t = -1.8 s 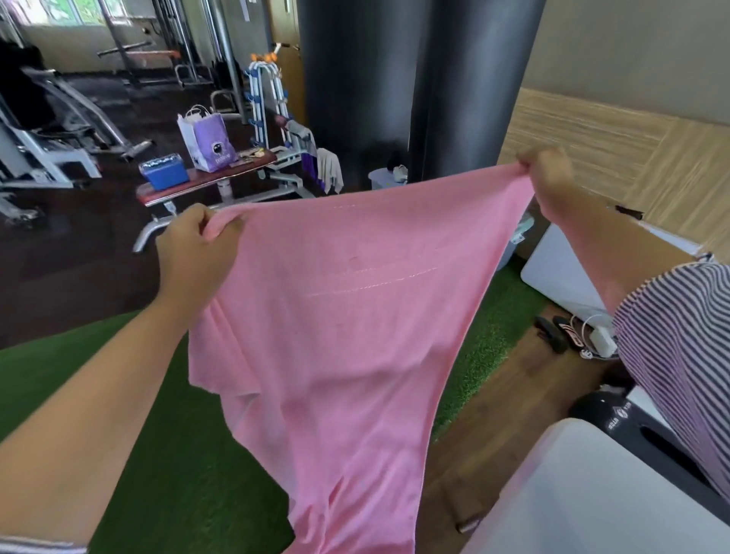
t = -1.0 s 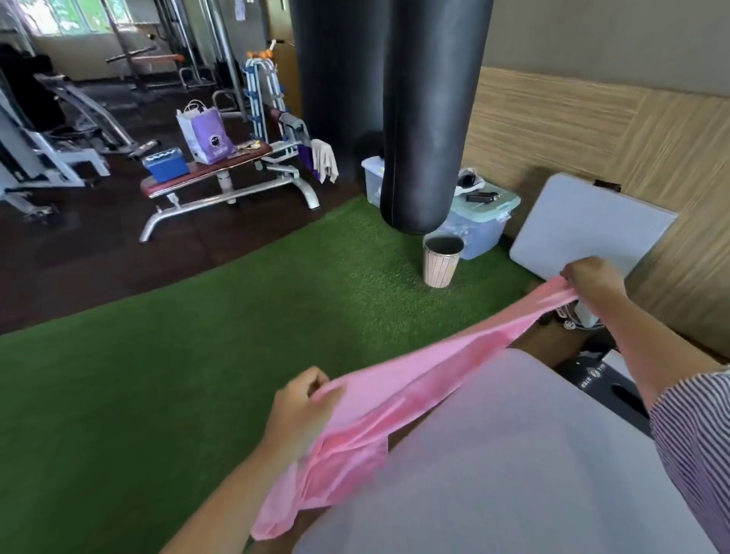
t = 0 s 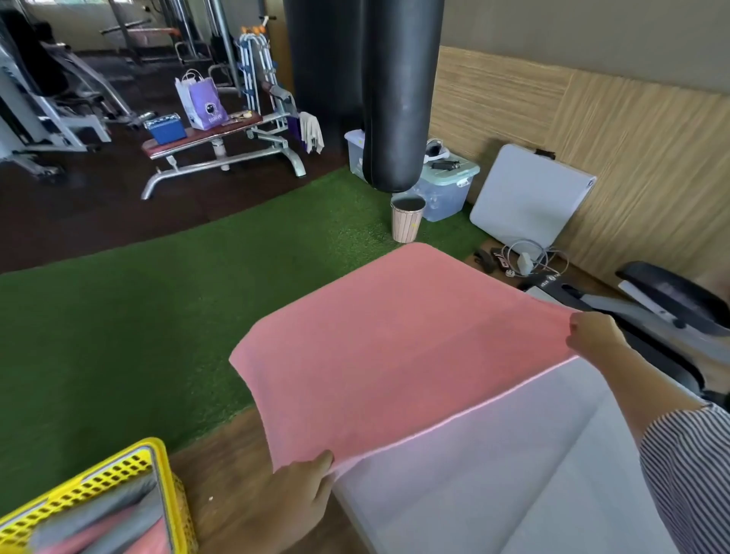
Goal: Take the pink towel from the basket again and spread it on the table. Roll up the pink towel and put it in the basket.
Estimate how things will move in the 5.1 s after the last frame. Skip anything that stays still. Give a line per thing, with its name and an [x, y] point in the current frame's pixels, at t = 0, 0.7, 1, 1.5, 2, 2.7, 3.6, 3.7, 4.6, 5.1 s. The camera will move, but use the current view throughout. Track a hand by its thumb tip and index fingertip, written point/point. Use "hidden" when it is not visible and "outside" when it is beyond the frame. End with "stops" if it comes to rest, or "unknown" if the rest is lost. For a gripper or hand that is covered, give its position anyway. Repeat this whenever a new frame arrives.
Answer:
large pink towel: [394, 354] [504, 455] [534, 492] outside outside outside outside outside outside outside
left hand: [336, 473]/[326, 478] outside outside outside outside outside outside outside outside outside
right hand: [583, 336]/[579, 333] outside outside outside outside outside outside outside outside outside

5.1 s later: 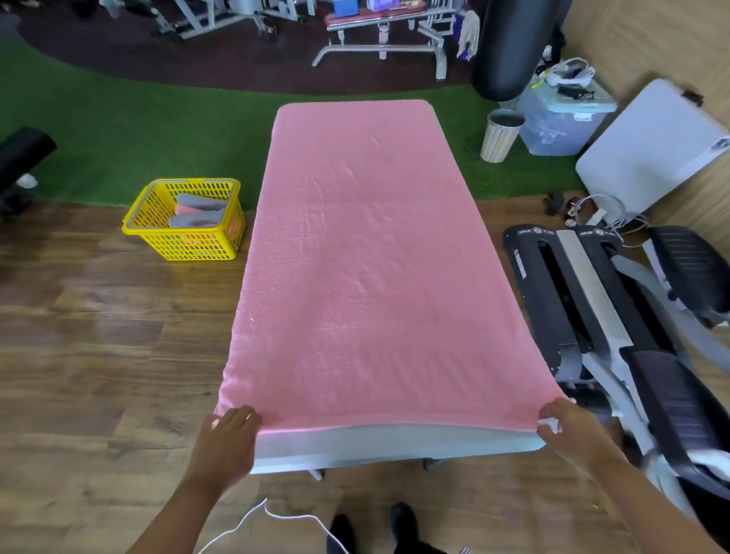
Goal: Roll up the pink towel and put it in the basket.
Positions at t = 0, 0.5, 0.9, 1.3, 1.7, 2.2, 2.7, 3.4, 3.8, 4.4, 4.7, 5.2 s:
left hand: [243, 439]/[257, 429] [241, 458]/[266, 433] [243, 460]/[263, 436] [236, 449]/[250, 432] [246, 426]/[251, 425] [245, 439]/[257, 424] [228, 449]/[249, 428] [220, 451]/[243, 424] [229, 427]/[230, 429] [200, 467]/[226, 433] [208, 443]/[220, 424] [225, 445]/[234, 430]
right hand: [548, 432]/[542, 425] [560, 444]/[554, 437] [562, 451]/[551, 439] [545, 420]/[547, 421] [542, 417]/[552, 415] [545, 426]/[543, 432] [567, 445]/[548, 423] [549, 425]/[542, 415] [555, 440]/[543, 422] [563, 443]/[548, 423] [549, 419]/[545, 414] [564, 449]/[546, 422]

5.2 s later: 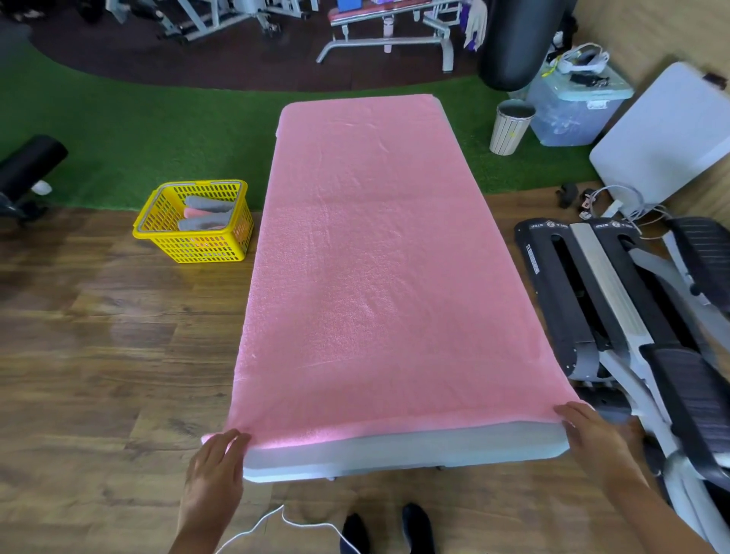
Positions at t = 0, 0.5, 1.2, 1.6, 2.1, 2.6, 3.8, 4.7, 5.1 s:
left hand: [235, 454]/[243, 439] [223, 471]/[247, 438] [241, 456]/[261, 431] [240, 453]/[259, 429] [249, 448]/[268, 423] [253, 437]/[256, 426] [252, 445]/[252, 425] [240, 437]/[242, 418] [244, 441]/[255, 425]
right hand: [585, 457]/[564, 428] [585, 488]/[570, 441] [574, 459]/[562, 442] [562, 424]/[555, 409] [563, 448]/[550, 427] [558, 435]/[541, 417] [565, 438]/[552, 413] [557, 430]/[543, 406] [559, 429]/[553, 424]

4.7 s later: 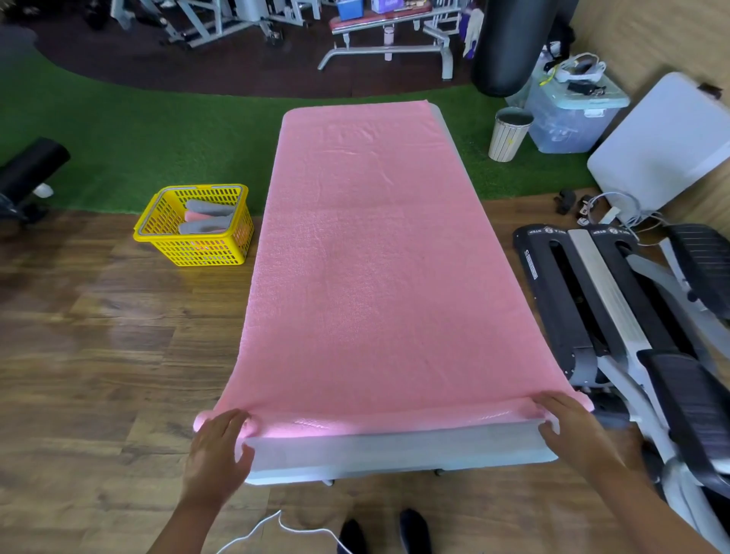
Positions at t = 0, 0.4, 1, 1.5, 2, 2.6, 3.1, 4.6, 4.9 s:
left hand: [238, 439]/[241, 420] [242, 443]/[254, 427] [243, 433]/[242, 419] [227, 447]/[240, 423] [250, 452]/[259, 423] [253, 447]/[267, 426] [252, 438]/[262, 419] [262, 436]/[268, 418] [266, 443]/[269, 419]
right hand: [555, 434]/[540, 409] [557, 433]/[550, 428] [561, 437]/[546, 411] [564, 433]/[556, 425] [562, 445]/[547, 417] [567, 443]/[560, 437] [558, 441]/[545, 422] [550, 421]/[541, 405] [556, 428]/[539, 399]

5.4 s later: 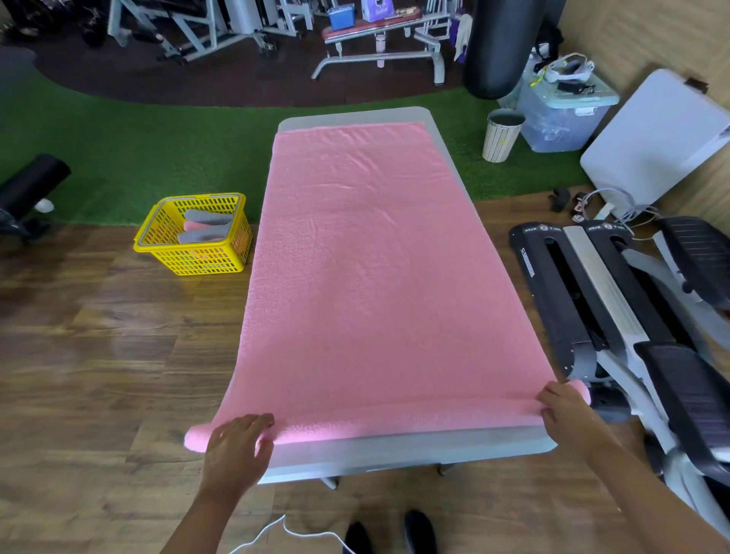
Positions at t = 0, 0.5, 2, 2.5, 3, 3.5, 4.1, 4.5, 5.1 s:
left hand: [264, 435]/[269, 425] [263, 438]/[266, 418] [245, 439]/[252, 417] [244, 437]/[251, 422] [252, 439]/[258, 418] [250, 431]/[255, 415] [246, 427]/[250, 416] [248, 432]/[249, 422] [249, 432]/[252, 423]
right hand: [557, 421]/[545, 417] [555, 425]/[541, 403] [554, 428]/[544, 414] [556, 427]/[540, 413] [557, 431]/[544, 406] [562, 417]/[543, 397] [569, 436]/[547, 415] [562, 414]/[541, 397] [553, 407]/[537, 401]

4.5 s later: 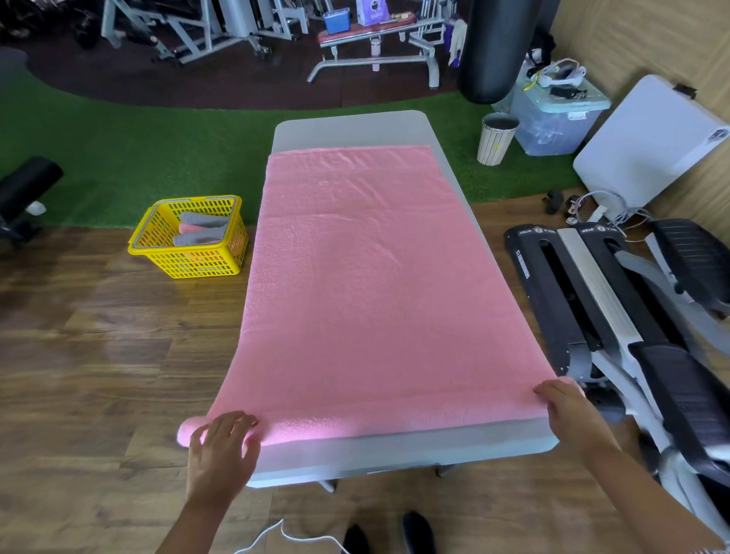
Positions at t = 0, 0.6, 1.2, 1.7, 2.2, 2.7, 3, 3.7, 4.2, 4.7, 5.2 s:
large pink towel: [373, 299] [377, 302] [374, 298] [376, 303] [374, 304] [379, 306] [383, 310] [379, 309] [385, 311] [379, 315] [378, 313]
left hand: [248, 435]/[249, 425] [249, 436]/[252, 426] [258, 469]/[259, 428] [253, 436]/[255, 420] [252, 441]/[249, 425] [266, 434]/[266, 419] [269, 449]/[275, 423] [248, 449]/[257, 420] [281, 427]/[285, 415] [259, 435]/[262, 419] [258, 434]/[260, 413]
right hand: [560, 414]/[539, 398] [551, 407]/[536, 401] [547, 423]/[524, 389] [544, 421]/[520, 390] [537, 425]/[518, 403] [540, 396]/[525, 394] [553, 406]/[538, 403] [554, 438]/[535, 401] [580, 441]/[567, 412] [552, 428]/[539, 404] [545, 410]/[532, 392]

